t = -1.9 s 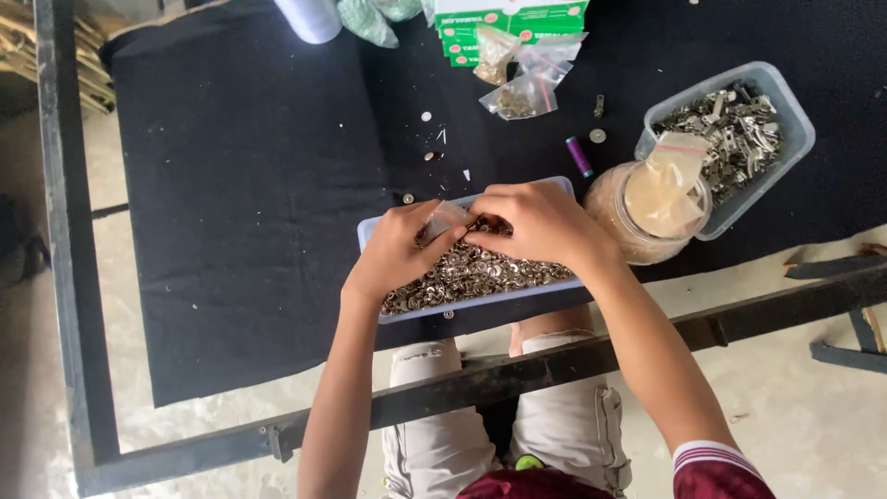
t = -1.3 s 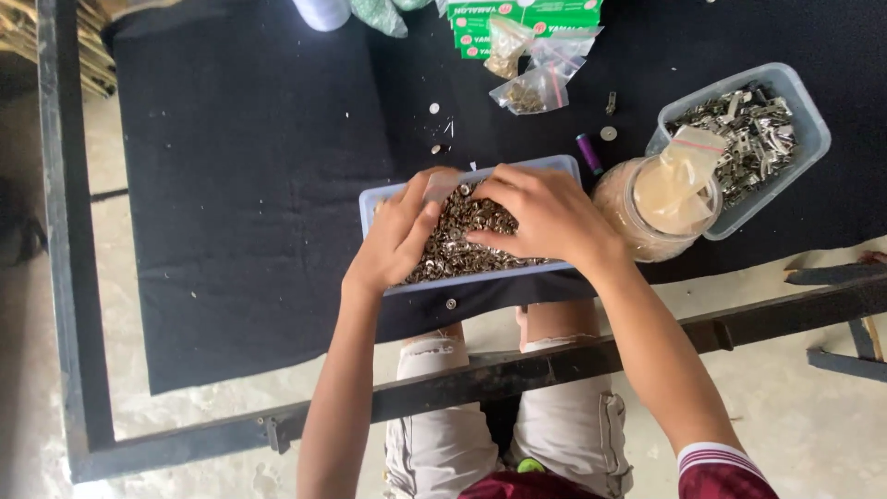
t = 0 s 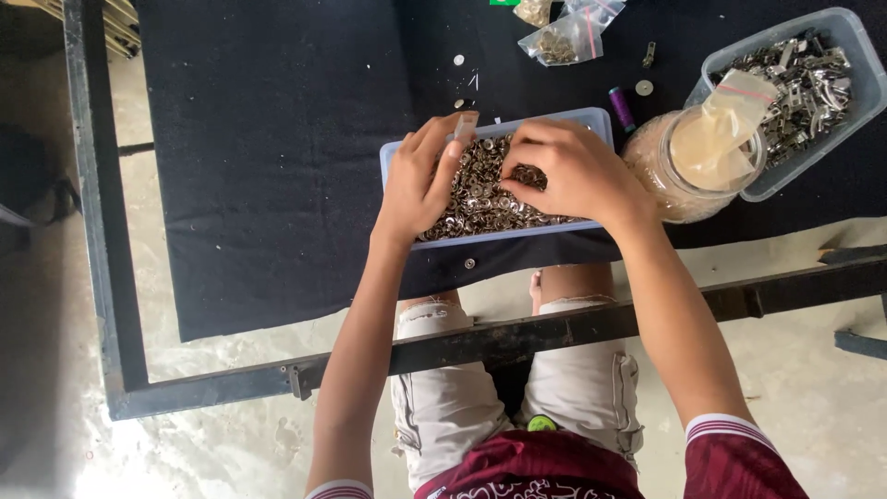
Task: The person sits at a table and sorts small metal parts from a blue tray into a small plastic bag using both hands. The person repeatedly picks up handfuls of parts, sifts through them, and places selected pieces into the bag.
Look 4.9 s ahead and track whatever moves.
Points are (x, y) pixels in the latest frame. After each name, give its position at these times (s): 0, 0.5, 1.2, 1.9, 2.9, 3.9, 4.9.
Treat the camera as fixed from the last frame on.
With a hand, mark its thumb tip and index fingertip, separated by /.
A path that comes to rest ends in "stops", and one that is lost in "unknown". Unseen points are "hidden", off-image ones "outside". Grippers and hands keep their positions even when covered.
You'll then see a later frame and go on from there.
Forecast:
small clear zip bag: (462, 133) (471, 146) (477, 146) (488, 157) (462, 129) (468, 152) (467, 169)
left hand: (460, 140)/(479, 122) (494, 164)/(481, 124) (500, 167)/(487, 126) (502, 174)/(500, 143) (481, 153)/(456, 122) (482, 180)/(462, 142) (452, 185)/(478, 163)
right hand: (505, 186)/(507, 173) (522, 193)/(516, 168) (521, 156)/(509, 149) (512, 162)/(512, 143) (515, 162)/(510, 161) (508, 192)/(510, 171) (521, 167)/(507, 152)

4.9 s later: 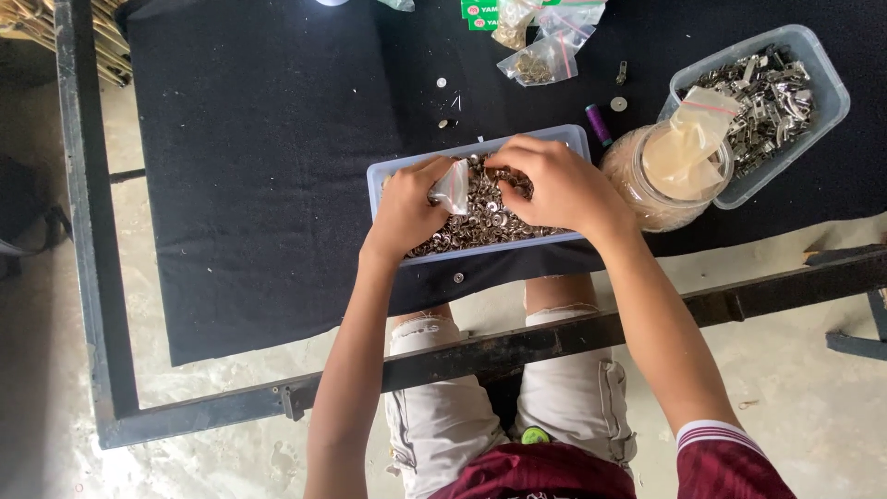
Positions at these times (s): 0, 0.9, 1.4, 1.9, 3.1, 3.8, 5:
small clear zip bag: (450, 189) (431, 179) (460, 210) (451, 198) (444, 193) (450, 201) (446, 194)
left hand: (437, 204)/(461, 182) (463, 174)/(471, 162) (470, 241)/(472, 207) (464, 211)/(472, 191) (481, 203)/(484, 187) (488, 204)/(488, 189) (488, 208)/(488, 195)
right hand: (502, 185)/(488, 172) (504, 186)/(484, 167) (493, 236)/(499, 221) (500, 201)/(495, 199) (494, 223)/(494, 219) (491, 200)/(494, 194) (484, 207)/(482, 194)

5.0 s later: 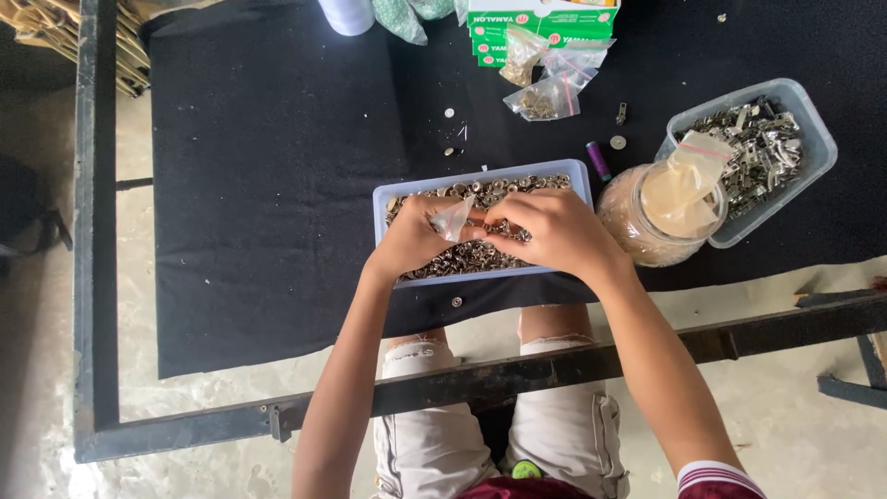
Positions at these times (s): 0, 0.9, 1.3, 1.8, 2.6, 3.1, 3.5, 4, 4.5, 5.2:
small clear zip bag: (450, 220) (454, 227) (456, 232) (454, 228) (455, 225) (451, 212) (460, 221) (463, 223) (486, 190) (455, 193)
left hand: (490, 236)/(491, 223) (491, 240)/(479, 247) (489, 246)/(475, 256) (485, 242)/(482, 248) (486, 235)/(486, 235) (489, 232)/(491, 188) (488, 249)/(491, 206) (499, 254)/(498, 199) (481, 213)/(481, 187) (465, 218)/(443, 197)
right hand: (486, 234)/(486, 221) (493, 242)/(492, 231) (492, 248)/(495, 237) (491, 244)/(490, 233) (497, 232)/(492, 228) (490, 218)/(487, 215) (496, 208)/(492, 205) (489, 223)/(484, 221) (514, 189)/(509, 185) (488, 238)/(488, 213)

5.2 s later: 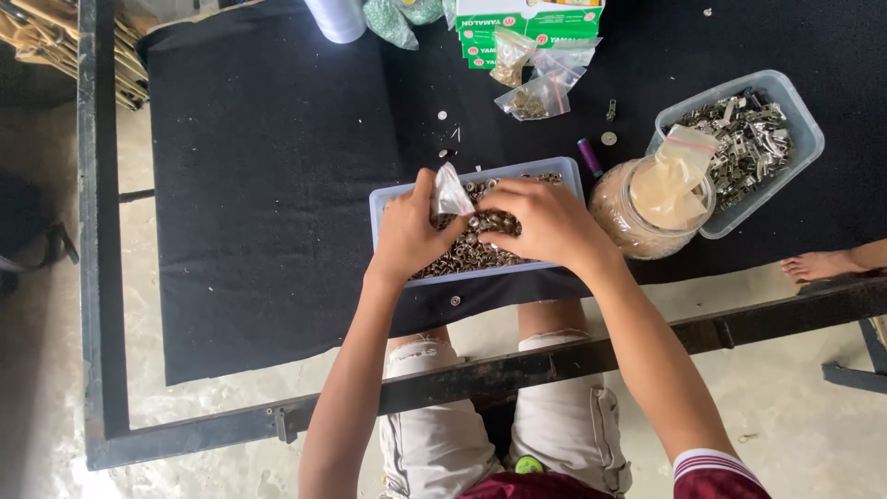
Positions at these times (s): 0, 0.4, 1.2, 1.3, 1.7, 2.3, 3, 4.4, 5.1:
small clear zip bag: (449, 194) (457, 212) (460, 233) (456, 230) (443, 216) (456, 229) (442, 214) (452, 226) (458, 230)
left hand: (460, 218)/(437, 198) (458, 225)/(464, 199) (481, 244)/(486, 212) (478, 239)/(481, 215) (474, 212)/(471, 210) (465, 236)/(473, 214) (457, 202)/(469, 216) (454, 230)/(478, 208) (463, 243)/(473, 215)
right hand: (482, 237)/(482, 212) (489, 211)/(483, 204) (489, 214)/(486, 207) (489, 212)/(488, 205) (481, 230)/(485, 205) (481, 241)/(489, 215) (481, 242)/(485, 219) (500, 206)/(486, 201) (489, 229)/(487, 206)

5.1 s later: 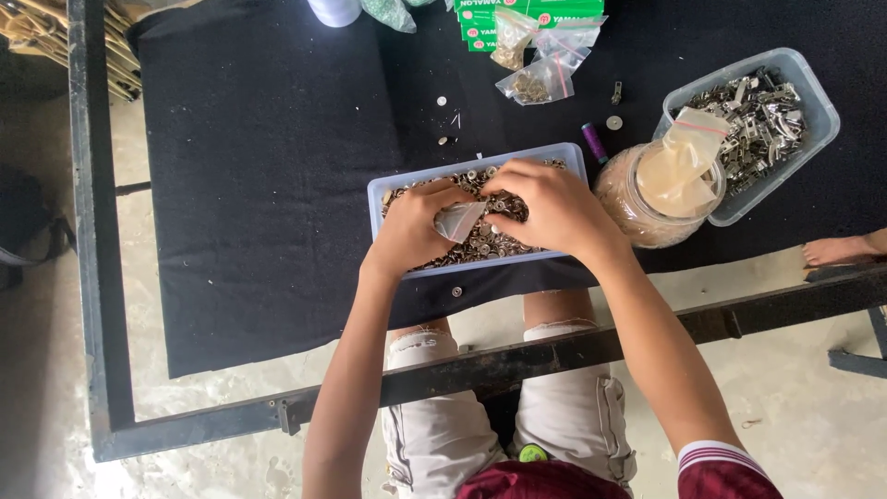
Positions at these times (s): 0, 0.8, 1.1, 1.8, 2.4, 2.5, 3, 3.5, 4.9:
small clear zip bag: (459, 220) (452, 205) (457, 214) (446, 209) (441, 213) (431, 204) (441, 212) stops
left hand: (464, 233)/(474, 204) (450, 204)/(466, 189) (468, 223)/(476, 194) (485, 216)/(470, 205) (490, 236)/(466, 205) (475, 202)/(449, 191) (462, 206)/(461, 202) (475, 214)/(481, 187) (458, 197)/(467, 197)
right hand: (490, 219)/(488, 195) (505, 185)/(485, 181) (500, 193)/(486, 184) (497, 183)/(498, 183) (489, 197)/(485, 199) (496, 193)/(485, 183) (484, 232)/(481, 208) (492, 197)/(480, 189) (483, 239)/(483, 191)

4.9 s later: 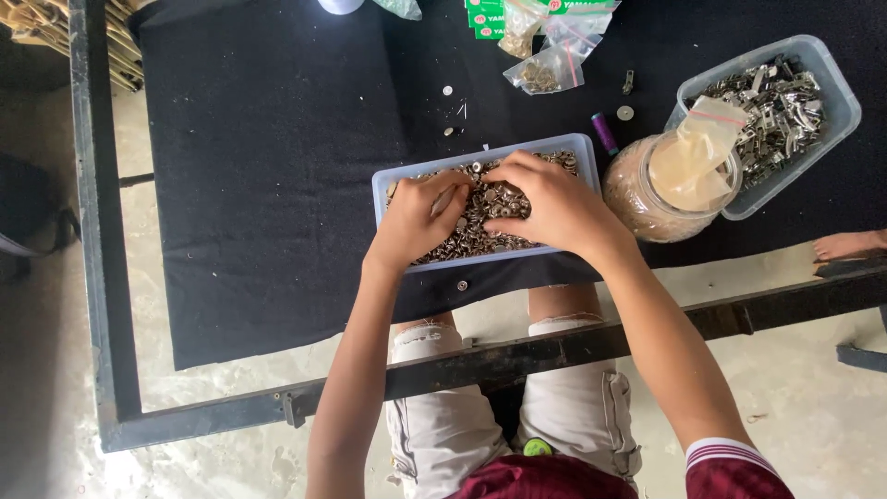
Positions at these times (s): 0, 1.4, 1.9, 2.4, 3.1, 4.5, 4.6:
small clear zip bag: (442, 202) (437, 197) (437, 198) (436, 199) (453, 219) (441, 205) (441, 204)
left hand: (464, 189)/(473, 189) (461, 178)/(476, 163) (448, 173)/(469, 156) (455, 179)/(476, 167) (481, 234)/(482, 209) (475, 194)/(484, 182) (477, 194)/(482, 182)
right hand: (489, 232)/(490, 183) (495, 198)/(481, 174) (486, 251)/(480, 193) (481, 218)/(482, 205) (498, 183)/(487, 180) (490, 203)/(488, 199) (496, 189)/(491, 185)

